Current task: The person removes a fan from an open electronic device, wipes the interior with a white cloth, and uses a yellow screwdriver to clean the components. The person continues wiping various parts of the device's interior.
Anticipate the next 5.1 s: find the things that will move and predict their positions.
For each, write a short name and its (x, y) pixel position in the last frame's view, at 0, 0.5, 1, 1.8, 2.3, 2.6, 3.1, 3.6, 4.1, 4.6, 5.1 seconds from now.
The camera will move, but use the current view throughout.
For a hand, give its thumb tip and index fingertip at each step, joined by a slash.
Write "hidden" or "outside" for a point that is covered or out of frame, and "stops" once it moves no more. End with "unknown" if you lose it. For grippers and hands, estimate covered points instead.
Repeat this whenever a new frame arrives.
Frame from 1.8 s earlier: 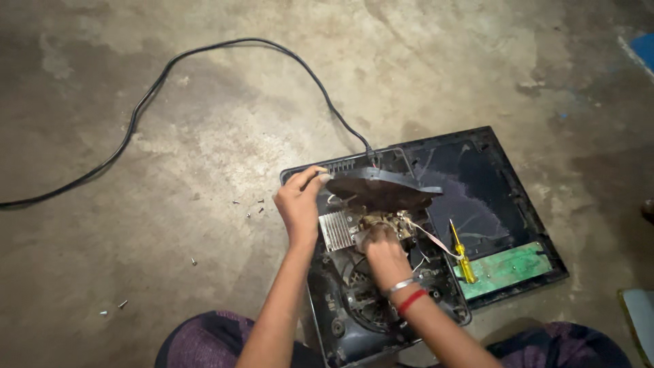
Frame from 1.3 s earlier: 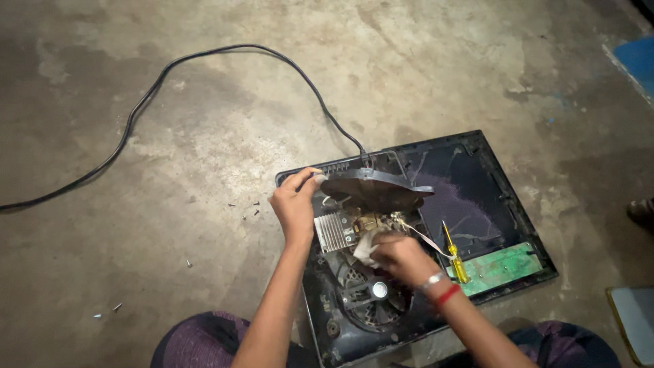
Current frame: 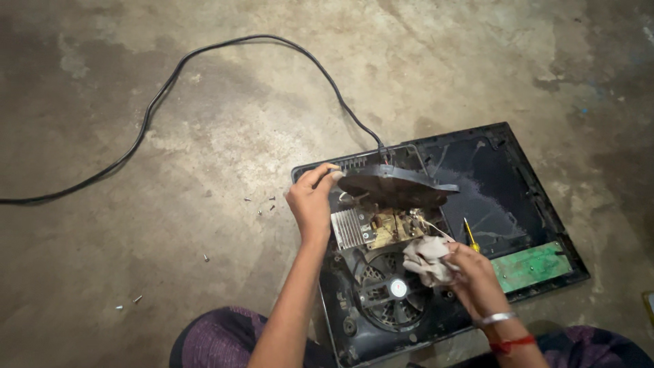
round black coil plate: (393, 187) (381, 191) (379, 191) (382, 191) stops
white cloth: (429, 261) (501, 288) (466, 261) (396, 236) (394, 226) (399, 236) (400, 228) (448, 247) (463, 265) (432, 273) (344, 227)
left hand: (336, 175)/(332, 167) (327, 182)/(326, 172) (325, 181)/(324, 171) (324, 182)/(322, 175) (326, 181)/(323, 174) stops
right hand: (451, 253)/(439, 246) (532, 296)/(517, 268) (475, 263)/(472, 241) (396, 256)/(393, 235) (392, 242)/(395, 222) (409, 253)/(399, 239) (407, 245)/(399, 225) (449, 257)/(469, 245) (480, 268)/(469, 248) (449, 276)/(443, 262) (362, 248)/(348, 228)

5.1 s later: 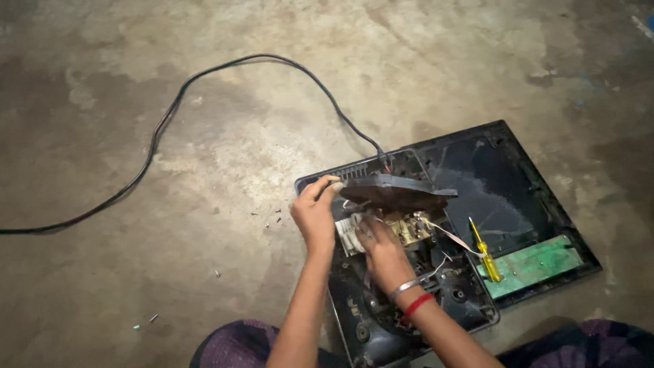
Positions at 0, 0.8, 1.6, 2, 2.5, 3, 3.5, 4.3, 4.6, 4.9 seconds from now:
round black coil plate: (393, 193) (391, 199) (403, 205) (402, 205) (403, 209) (401, 209) (396, 206) (406, 196) (407, 198) (399, 200)
white cloth: (355, 231) (353, 238) (392, 268) (396, 266) (408, 263) (417, 260) (399, 266) (405, 282) (496, 221) (455, 200)
left hand: (338, 186)/(334, 179) (339, 188)/(334, 181) (344, 199)/(339, 193) (345, 202)/(341, 196) (340, 205)/(340, 196) (343, 202)/(339, 198) (336, 200)/(334, 197) (344, 193)/(340, 190) (341, 196)/(339, 190) (340, 198)/(337, 192)
right hand: (374, 250)/(359, 232) (352, 270)/(339, 256) (399, 270)/(406, 249) (403, 270)/(413, 253) (417, 263)/(415, 254) (434, 255)/(431, 242) (415, 261)/(409, 252) (426, 274)/(415, 265) (503, 224)/(509, 218) (460, 213)/(465, 205)

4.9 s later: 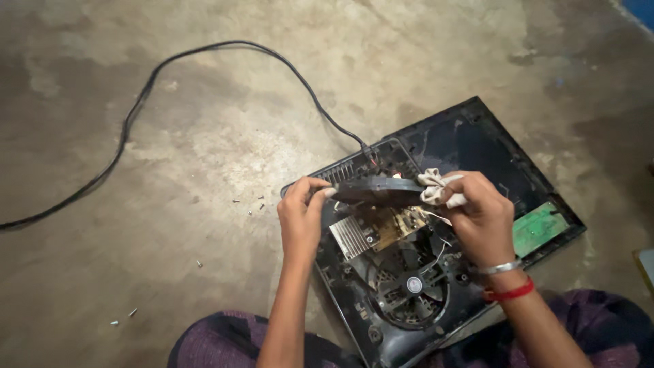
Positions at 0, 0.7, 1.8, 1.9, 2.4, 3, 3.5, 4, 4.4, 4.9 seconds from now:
white cloth: (437, 188) (420, 187) (429, 184) (427, 183) (426, 179) (460, 193) (473, 205) (514, 200) (490, 215) (427, 228)
left hand: (327, 191)/(324, 185) (377, 188)/(385, 171) (363, 185)/(385, 164) (362, 186)/(384, 164) (362, 182)/(384, 164) (361, 184)/(383, 164) (360, 180)/(381, 162) (355, 180)/(376, 162) (352, 180)/(375, 159) (357, 185)/(380, 162)
right hand: (442, 201)/(447, 193) (435, 192)/(428, 185) (443, 191)/(435, 182) (444, 192)/(437, 184) (430, 189)/(436, 178) (473, 196)/(472, 173) (479, 204)/(474, 183) (527, 200)/(523, 196) (504, 210)/(492, 197) (431, 237)/(422, 217)

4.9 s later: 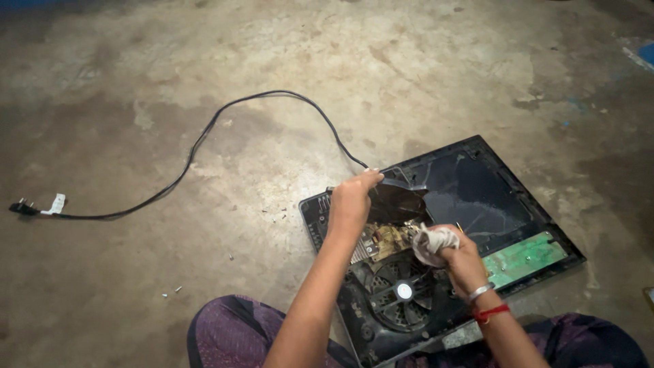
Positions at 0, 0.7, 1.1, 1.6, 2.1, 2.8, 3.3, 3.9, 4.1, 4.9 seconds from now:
round black coil plate: (386, 202) (390, 204) (391, 203) (394, 203) (396, 203) (403, 211) stops
white cloth: (434, 244) (371, 250) (370, 247) (369, 243) (367, 240) (374, 252) (400, 266) (381, 258) (365, 263) (385, 286)
left hand: (360, 191)/(379, 173) (370, 183)/(386, 176) (373, 183)/(390, 173) (374, 183)/(391, 173) (373, 183)/(392, 172) (380, 193)/(398, 184) (388, 199)/(393, 187) (396, 200)/(402, 189) stops
right hand: (438, 253)/(430, 234) (376, 255)/(376, 240) (349, 246)/(353, 245) (344, 252)/(343, 247) (356, 266)/(353, 256) (369, 281)/(365, 270) (409, 257)/(406, 252) (389, 264)/(383, 256) (368, 266)/(364, 255) (394, 297)/(380, 289)

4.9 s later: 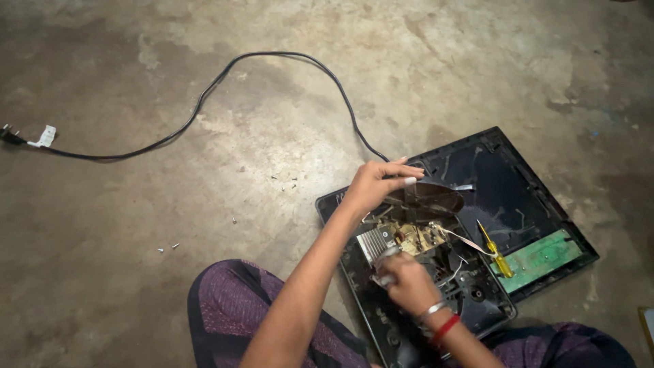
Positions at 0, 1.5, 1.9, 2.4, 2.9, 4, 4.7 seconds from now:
round black coil plate: (419, 200) (419, 200) (421, 199) (408, 198) (405, 189) (404, 187) (406, 180)
white cloth: (385, 267) (369, 246) (425, 252) (534, 219) (518, 220) (516, 214) (516, 214)
yellow screwdriver: (495, 251) (495, 251) (495, 251) (495, 251) (495, 251) (584, 215) (542, 214)
left hand: (411, 183)/(419, 173) (412, 181)/(419, 172) (409, 181)/(417, 172) (394, 180)/(403, 171) (391, 174)/(399, 166) (383, 176)/(393, 167) (387, 168)/(397, 159)
right hand: (393, 278)/(380, 270) (380, 273)/(366, 254) (445, 252)/(442, 252) (594, 211)/(600, 216) (558, 221)/(559, 228) (577, 249)/(574, 240) (534, 240)/(528, 238)

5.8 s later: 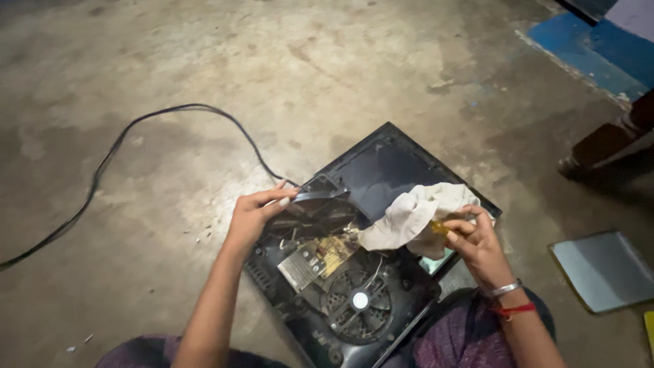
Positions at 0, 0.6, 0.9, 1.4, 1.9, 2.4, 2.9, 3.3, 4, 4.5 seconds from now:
white cloth: (424, 216) (386, 243) (373, 250) (364, 255) (364, 255) (368, 253) (366, 255) (368, 252) (364, 253) (362, 256)
yellow screwdriver: (439, 227) (313, 298) (285, 310) (269, 311) (274, 315) (271, 295) (268, 309) (276, 307) (272, 322) (268, 314)
left hand: (285, 204)/(292, 193) (295, 207)/(301, 196) stops
right hand: (451, 236)/(458, 213) (341, 289)/(338, 274) (330, 308)/(316, 289) (305, 308)/(302, 292) (317, 311)/(307, 294) (305, 300)/(301, 291) (303, 313)/(297, 296) (326, 322)/(309, 291) (311, 308)/(306, 293) (309, 314)/(301, 291)

